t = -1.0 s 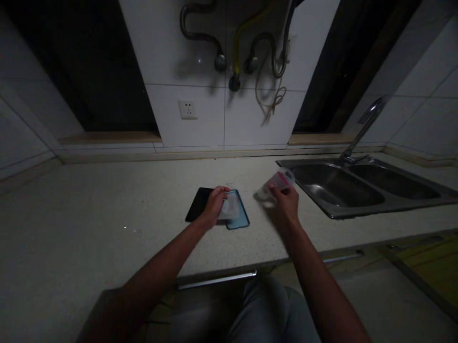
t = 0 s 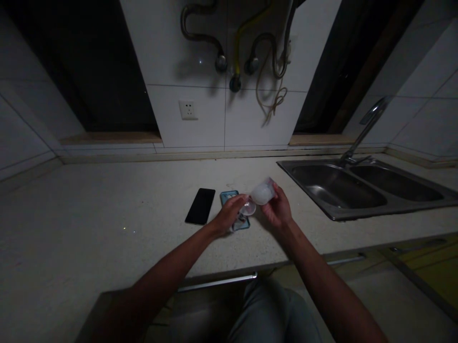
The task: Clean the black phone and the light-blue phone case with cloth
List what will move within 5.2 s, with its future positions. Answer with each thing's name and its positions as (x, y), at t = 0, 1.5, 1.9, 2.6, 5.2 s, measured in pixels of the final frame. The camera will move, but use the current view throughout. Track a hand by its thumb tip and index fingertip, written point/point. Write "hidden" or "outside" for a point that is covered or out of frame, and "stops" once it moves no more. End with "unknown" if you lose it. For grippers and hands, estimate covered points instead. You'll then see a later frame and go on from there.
small white cloth: (237, 221) (239, 215) (231, 212) (230, 214) hidden
clear bottle with pink label: (260, 193) (264, 193) (265, 192) (260, 193) (278, 191)
left hand: (246, 196)/(250, 202) (240, 203)/(241, 195) (237, 195)/(238, 196) (236, 193)/(242, 199) (228, 203)/(226, 190)
right hand: (273, 183)/(270, 181) (260, 191)/(263, 189) (278, 183)/(275, 181) (251, 198)/(253, 190) unknown

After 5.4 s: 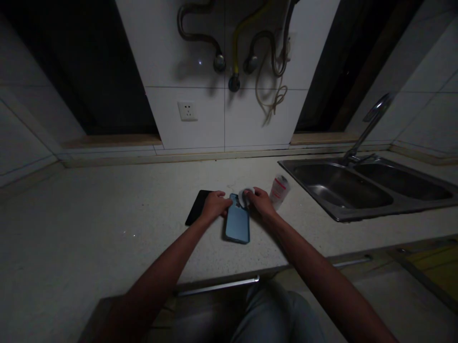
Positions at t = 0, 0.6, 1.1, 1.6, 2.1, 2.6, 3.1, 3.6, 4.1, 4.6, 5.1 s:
light-blue phone case: (237, 219) (230, 213) (234, 217) stops
small white cloth: (245, 197) (243, 193) (241, 190) (229, 196) (231, 226) (238, 204) (233, 198) (235, 198) (229, 215) (241, 228) (239, 210)
left hand: (233, 203)/(229, 196) (228, 189)/(238, 195) (229, 190)/(242, 197) (227, 193)/(240, 194) (222, 192)/(241, 196) (224, 192)/(239, 196) (228, 193)/(242, 193) (230, 193)/(244, 193) (224, 194)/(243, 196) (223, 193)/(242, 197) (227, 192)/(243, 196)
right hand: (245, 191)/(246, 195) (246, 187)/(247, 191) (246, 190)/(242, 191) (228, 214)/(222, 204) (236, 251)/(231, 238) (236, 227)/(238, 208) (233, 212)/(231, 200) (235, 208)/(231, 204) (231, 229)/(220, 222) (247, 239)/(235, 238) (245, 218)/(238, 212)

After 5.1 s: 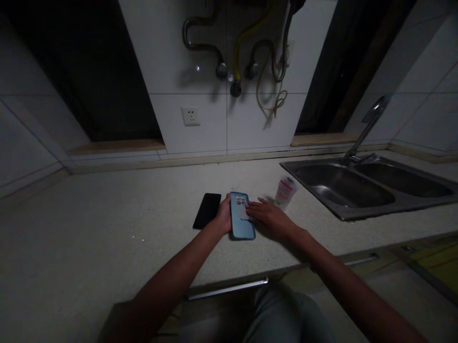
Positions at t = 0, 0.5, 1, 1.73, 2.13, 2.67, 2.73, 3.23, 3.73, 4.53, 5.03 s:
light-blue phone case: (242, 216) (244, 217) (242, 217) (241, 214) (237, 216) (239, 222) (240, 222) (241, 213) (235, 211) (233, 203) (238, 216)
small white cloth: (245, 212) (239, 199) (236, 206) (248, 227) (256, 206) (232, 190) (234, 189) (241, 197) (244, 228) (228, 218) (230, 191)
left hand: (232, 195)/(248, 198) (233, 195)/(242, 199) (233, 196)/(242, 200) (231, 193)/(247, 198) (236, 188)/(245, 200) (237, 193)/(242, 195) (237, 193)/(243, 197) (227, 192)/(240, 197) (220, 192)/(236, 191) (224, 190)/(235, 195) (230, 190)/(235, 192)
right hand: (251, 219)/(244, 214) (243, 201)/(241, 201) (234, 212)/(230, 211) (255, 228)/(248, 229) (260, 200)/(258, 202) (239, 195)/(233, 190) (241, 194)/(236, 189) (247, 202)/(243, 198) (252, 235)/(245, 228) (228, 222)/(226, 222) (230, 193)/(230, 194)

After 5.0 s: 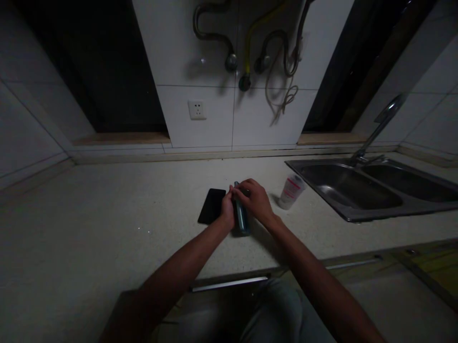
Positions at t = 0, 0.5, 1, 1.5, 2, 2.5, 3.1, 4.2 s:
light-blue phone case: (242, 212) (252, 206) (250, 214) (246, 213) (246, 213) (245, 209) (245, 214) (250, 203)
small white cloth: (235, 187) (239, 187) (243, 187) (236, 202) (248, 209) (237, 207) (252, 223) (270, 203)
left hand: (235, 186)/(240, 188) (243, 192)/(242, 187) (238, 186)/(250, 191) (229, 186)/(250, 190) (230, 187)/(252, 191) (231, 187)/(251, 190) (229, 188)/(250, 193) (229, 182)/(243, 195)
right hand: (235, 190)/(235, 190) (255, 184)/(253, 185) (250, 186)/(249, 185) (238, 211)/(231, 213) (260, 224)/(250, 220) (243, 217)/(233, 216) (260, 237)/(252, 233) (270, 217)/(267, 209)

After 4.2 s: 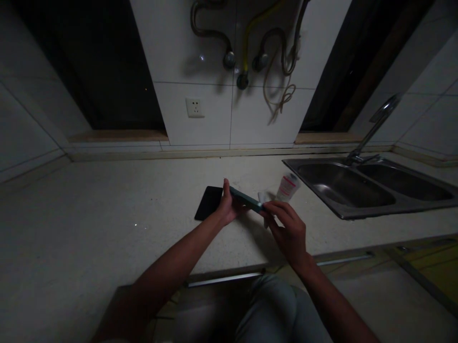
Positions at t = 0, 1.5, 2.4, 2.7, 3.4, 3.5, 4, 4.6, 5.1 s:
black phone with white back: (209, 203) (206, 202) (223, 200) (228, 200) (236, 208) (237, 208) stops
light-blue phone case: (245, 200) (259, 220) stops
small white cloth: (266, 200) (256, 200) (252, 206) (252, 205) (256, 199) (255, 196) (232, 184) (235, 218) (239, 183)
left hand: (226, 180)/(239, 192) (236, 195)/(234, 186) (235, 188)/(225, 185) (228, 184)/(231, 189) (223, 183)/(244, 189) stops
right hand: (265, 213)/(262, 206) (257, 200)/(259, 194) (253, 206)/(253, 203) (252, 205)/(253, 203) (259, 195)/(256, 193) (258, 190)/(255, 187) (235, 202)/(227, 192) (248, 243)/(234, 228) (237, 211)/(234, 191)

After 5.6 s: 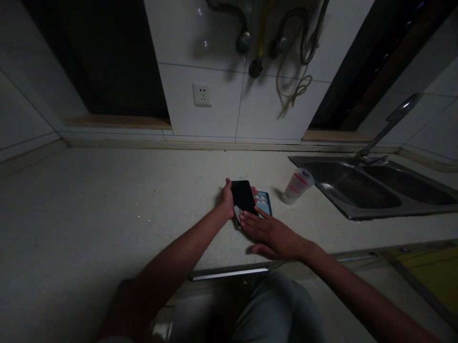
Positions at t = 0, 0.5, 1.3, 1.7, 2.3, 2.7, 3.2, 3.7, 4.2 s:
black phone with white back: (244, 202) (245, 204) (243, 203) (244, 205) (237, 209) (245, 202) (244, 206) (241, 197) (244, 199)
small white cloth: (238, 213) (251, 184) (246, 204) (246, 175) (248, 178) (265, 178) (245, 173) (241, 186) (247, 174)
left hand: (228, 180)/(250, 184) (231, 179)/(251, 185) (228, 179)/(252, 184) (232, 179)/(248, 185) (248, 190)/(252, 199) (245, 176)/(268, 190) (242, 179)/(256, 187) (232, 176)/(254, 179) (235, 176)/(253, 180)
right hand: (251, 250)/(238, 223) (248, 213)/(246, 190) (256, 229)/(245, 214) (250, 195)/(244, 177) (248, 189)/(245, 180) (260, 176)/(256, 178) (248, 195)/(241, 181) (246, 201)/(236, 197) (244, 196)/(242, 176)

